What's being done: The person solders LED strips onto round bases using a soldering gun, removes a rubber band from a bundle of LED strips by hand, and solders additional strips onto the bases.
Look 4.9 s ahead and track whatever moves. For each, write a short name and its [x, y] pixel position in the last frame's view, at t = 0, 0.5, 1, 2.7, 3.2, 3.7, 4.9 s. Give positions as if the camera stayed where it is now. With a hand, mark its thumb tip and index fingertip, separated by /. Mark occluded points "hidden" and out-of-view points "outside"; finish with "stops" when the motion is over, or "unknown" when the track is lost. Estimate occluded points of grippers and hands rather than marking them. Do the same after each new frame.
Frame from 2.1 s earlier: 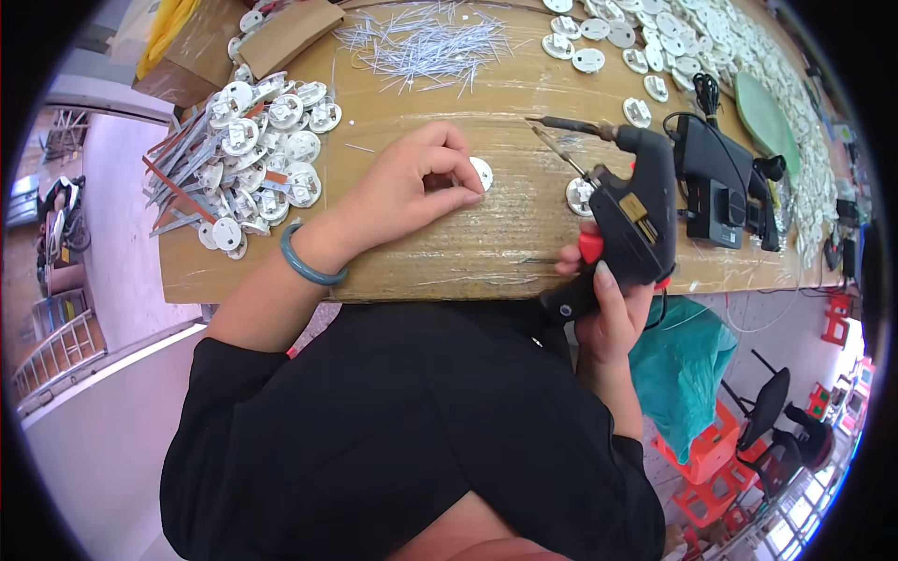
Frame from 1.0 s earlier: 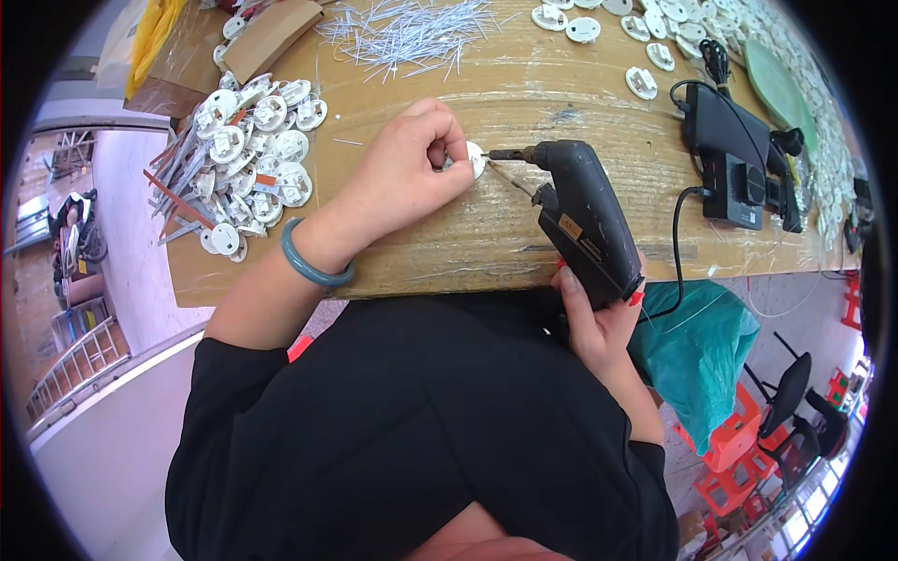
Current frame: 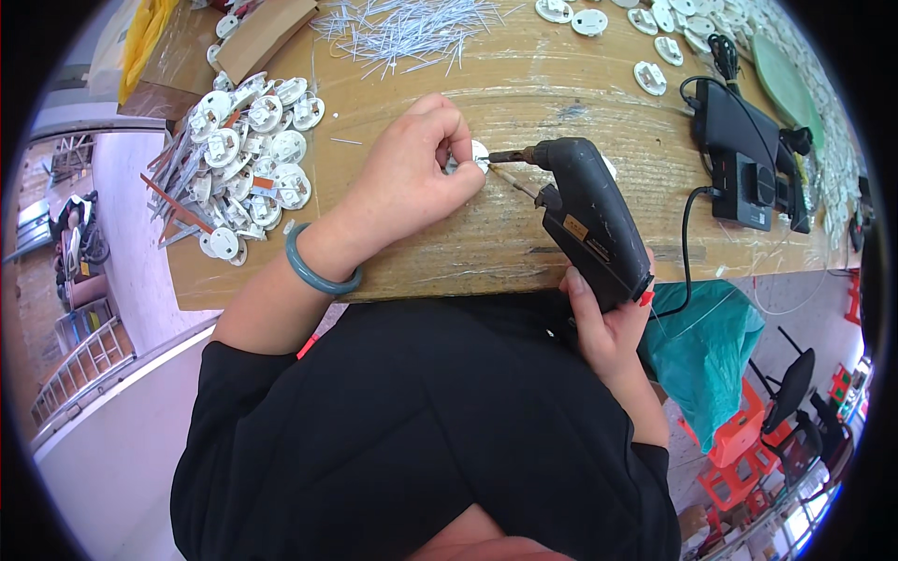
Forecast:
black soldering gun: [592, 227] [591, 229] [591, 227] [604, 215] [601, 210] [603, 217] [642, 198]
right hand: [568, 279]/[595, 237] [566, 281]/[594, 242] [567, 281]/[593, 240] [575, 274]/[596, 229] [573, 271]/[595, 229] [572, 276]/[596, 231] [622, 250]/[615, 217]

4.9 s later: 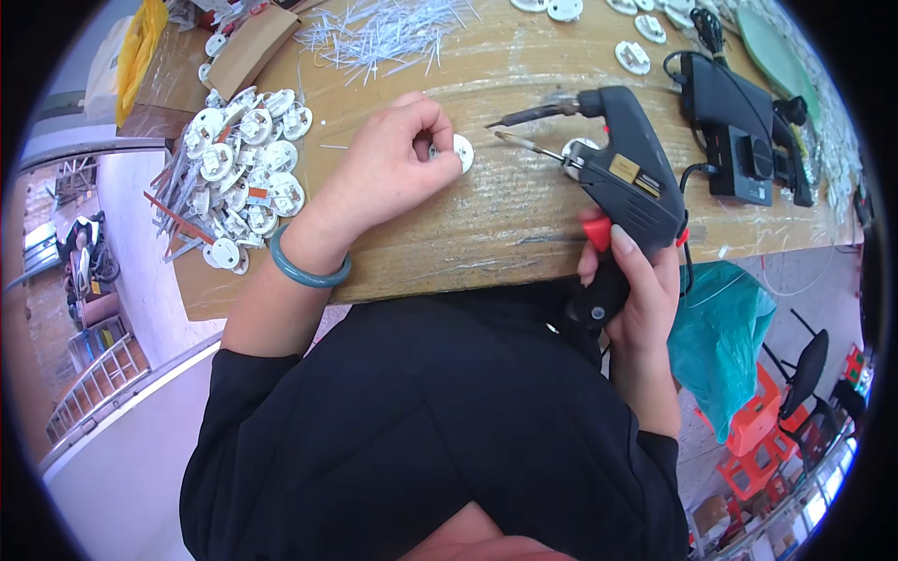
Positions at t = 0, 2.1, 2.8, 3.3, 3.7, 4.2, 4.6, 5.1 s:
black soldering gun: [630, 182] [574, 162] [607, 212] [604, 222] [596, 224] [581, 235] [584, 231] [585, 227]
white round base: [457, 154] [436, 159] [451, 157] [449, 162] stops
left hand: [451, 157]/[438, 152] [418, 115]/[411, 100] [447, 160]/[441, 156] [444, 164]/[440, 158] [447, 170]/[442, 164] stops
right hand: [613, 236]/[605, 204] [584, 214]/[546, 173] [584, 262]/[608, 223] [580, 272]/[601, 232] [574, 276]/[596, 237] [563, 284]/[594, 245] [566, 284]/[594, 243] [565, 281]/[592, 238]

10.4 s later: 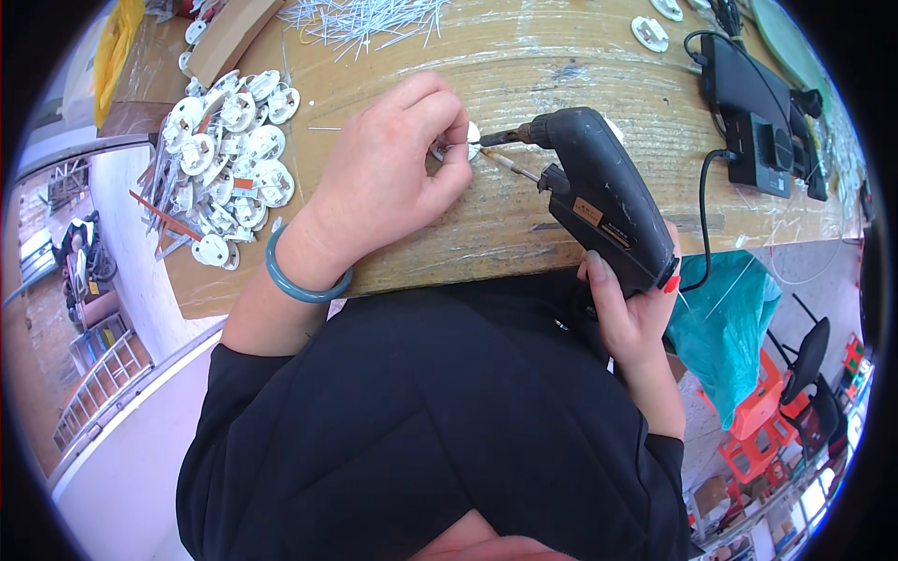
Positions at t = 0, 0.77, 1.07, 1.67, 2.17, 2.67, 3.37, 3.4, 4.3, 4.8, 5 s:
black soldering gun: [606, 208] [633, 200] [674, 197] [725, 170] [725, 170] [743, 180] [745, 176] [743, 174] [606, 135] [656, 150] [672, 166]
white round base: [464, 142] [465, 142] [464, 142] [463, 142] [460, 146] [440, 172] [410, 212] stops
white round base: [613, 135] [613, 135] [613, 135] [613, 135] [613, 135] [613, 135] [461, 138] [457, 140] [387, 145] stops
right hand: [582, 264]/[611, 219] [602, 256]/[628, 209] [648, 247]/[653, 203] [707, 214]/[696, 174] [712, 212]/[691, 174] [726, 221]/[702, 185] [724, 219]/[709, 183] [720, 216]/[709, 179] [603, 182]/[593, 159] [659, 199]/[643, 174] [669, 212]/[653, 187]

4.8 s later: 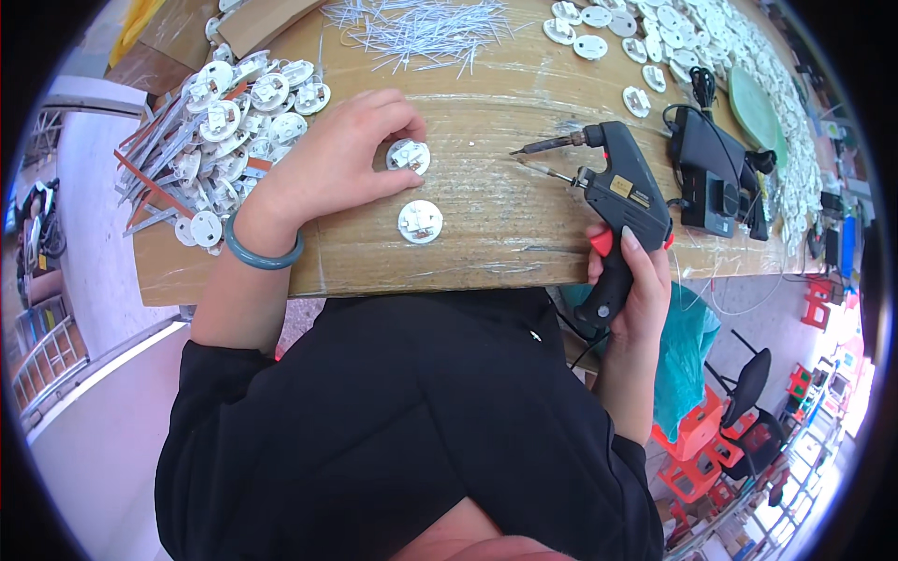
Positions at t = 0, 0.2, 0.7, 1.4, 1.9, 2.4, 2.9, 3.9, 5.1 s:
black soldering gun: [627, 196] [638, 209] [628, 214] [637, 229] [785, 288] [803, 262] [691, 224] [607, 239] [577, 255]
white round base: [420, 222] [420, 222] [420, 222] [420, 222] [420, 222] [420, 222] [420, 222] [453, 193] [453, 195]
white round base: [408, 157] [413, 156] [409, 157] [410, 157] [413, 155] [421, 152] [436, 154] stops
left hand: [410, 172]/[412, 140] [423, 163]/[418, 140] [422, 166]/[419, 142] [416, 169]/[420, 143] [419, 168]/[421, 144] [417, 170]/[426, 138] [429, 164]/[425, 140] [455, 217]/[460, 207] [449, 213]/[438, 210]
right hand: [625, 234]/[613, 214] [632, 245]/[620, 225] [621, 251]/[614, 231] [631, 264]/[620, 245] [772, 304]/[765, 279] [787, 260]/[788, 261] [668, 264]/[673, 228] [584, 282]/[606, 236] [557, 301]/[581, 266]

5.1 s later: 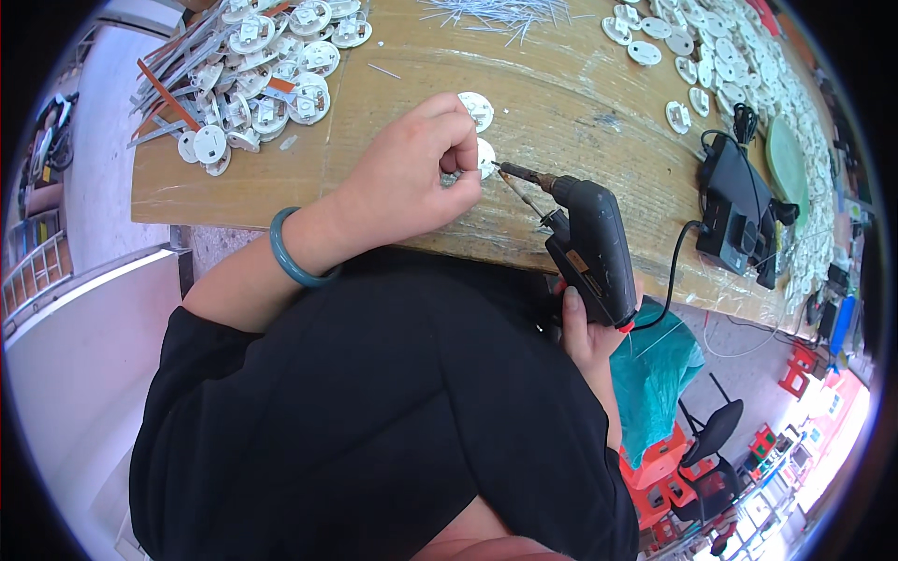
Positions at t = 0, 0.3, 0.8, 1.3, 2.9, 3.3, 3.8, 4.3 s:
black soldering gun: [591, 252] [585, 253] [578, 258] [589, 257] [708, 258] [706, 258] [749, 271] [828, 317]
white round base: [478, 158] [479, 160] [480, 160] [480, 162] [507, 188] stops
left hand: [470, 175]/[459, 170] [472, 175]/[460, 171] [473, 175]/[462, 170] [470, 177]/[460, 171] outside outside unknown
right hand: [561, 295]/[593, 264] [558, 294]/[591, 265] [554, 291]/[592, 268] [557, 296]/[592, 267] [691, 280]/[690, 246] [682, 288]/[675, 247] [745, 307]/[734, 255] [824, 314]/[823, 308]

